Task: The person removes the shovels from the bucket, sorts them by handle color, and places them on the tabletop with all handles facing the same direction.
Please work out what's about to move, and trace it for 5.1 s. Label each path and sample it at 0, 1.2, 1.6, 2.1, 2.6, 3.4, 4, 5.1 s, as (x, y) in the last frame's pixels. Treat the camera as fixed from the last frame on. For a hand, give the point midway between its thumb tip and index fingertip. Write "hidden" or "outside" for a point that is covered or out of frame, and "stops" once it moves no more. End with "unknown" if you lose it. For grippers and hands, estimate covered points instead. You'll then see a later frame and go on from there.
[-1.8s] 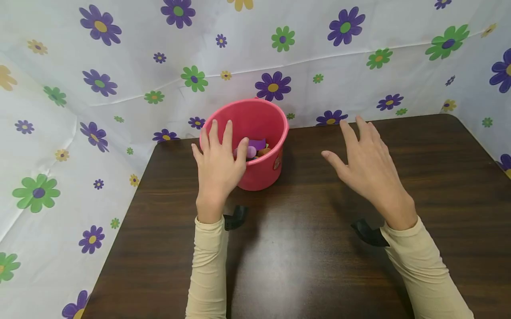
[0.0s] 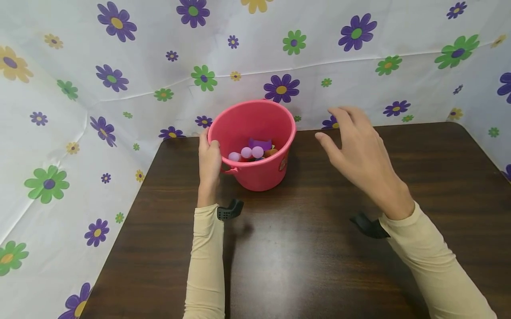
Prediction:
purple square-bladed toy shovel with pink handle: (259, 149) (259, 149) (259, 149) (253, 146) (253, 146) (257, 146) (258, 146) (269, 131)
right hand: (325, 123) (254, 141) (248, 150) (248, 155) (258, 154) (266, 142) (268, 142) (269, 131)

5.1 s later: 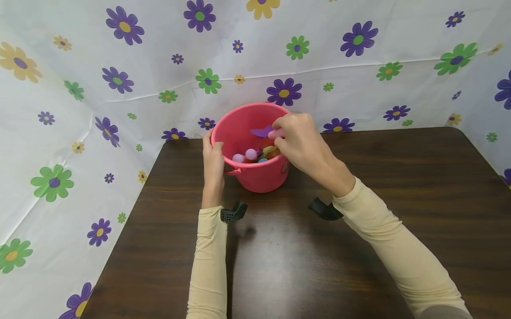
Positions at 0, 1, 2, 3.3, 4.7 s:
purple square-bladed toy shovel with pink handle: (272, 134) (306, 119) (342, 131) (346, 153) (347, 164)
right hand: (272, 133) (315, 118) (353, 131) (349, 153) (348, 171)

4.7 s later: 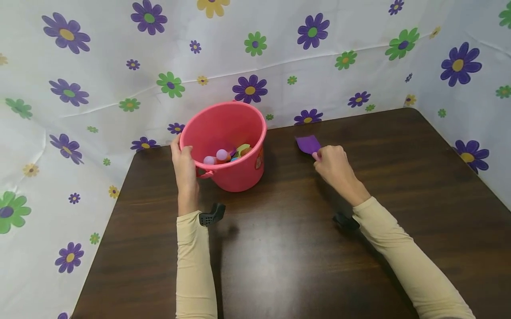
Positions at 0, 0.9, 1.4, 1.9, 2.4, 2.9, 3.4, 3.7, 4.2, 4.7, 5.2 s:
purple square-bladed toy shovel with pink handle: (315, 154) (311, 156) (312, 157) (311, 158) (309, 157) (309, 159) (308, 159) (298, 158) stops
right hand: (317, 161) (317, 165) (318, 170) (315, 172) (315, 173) (315, 174) (313, 172) (312, 159) (298, 136) (272, 138) (243, 135)

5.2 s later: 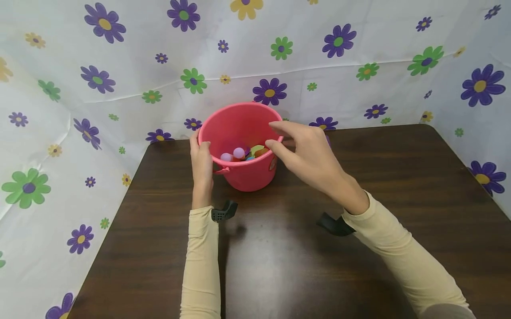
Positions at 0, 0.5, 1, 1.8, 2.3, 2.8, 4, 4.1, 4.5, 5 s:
right hand: (269, 136) (241, 134) (235, 138) (229, 144) (229, 147) (228, 150) (234, 153) (234, 153) (236, 151) (244, 144)

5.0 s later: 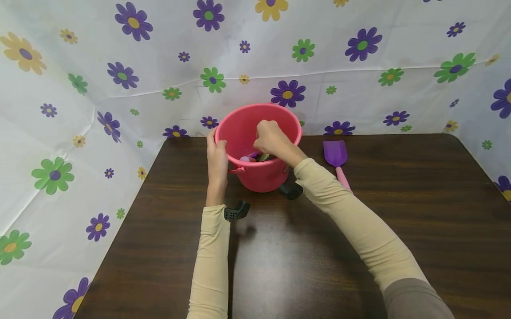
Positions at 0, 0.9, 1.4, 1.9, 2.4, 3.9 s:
purple pointed toy shovel with pink handle: (255, 153) (263, 144) (265, 134) (277, 123) (293, 117) (367, 116)
right hand: (261, 144) (265, 137) (267, 124) (280, 115) (299, 111) (389, 109)

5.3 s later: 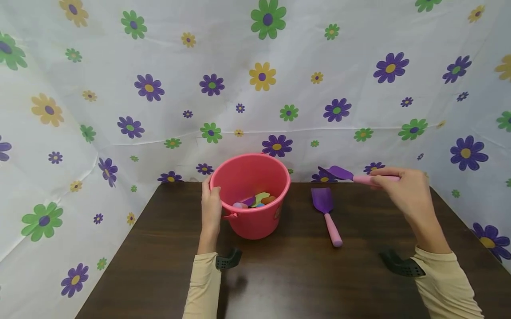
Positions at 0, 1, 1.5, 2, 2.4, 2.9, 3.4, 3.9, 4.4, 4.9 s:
purple pointed toy shovel with pink handle: (356, 178) (364, 181) (366, 184) (368, 189) (369, 194) (372, 194) (371, 197) (371, 202) (368, 205) (367, 209)
right hand: (374, 174) (383, 177) (384, 182) (387, 188) (391, 193) (391, 193) (389, 195) (387, 200) (383, 204) (381, 209)

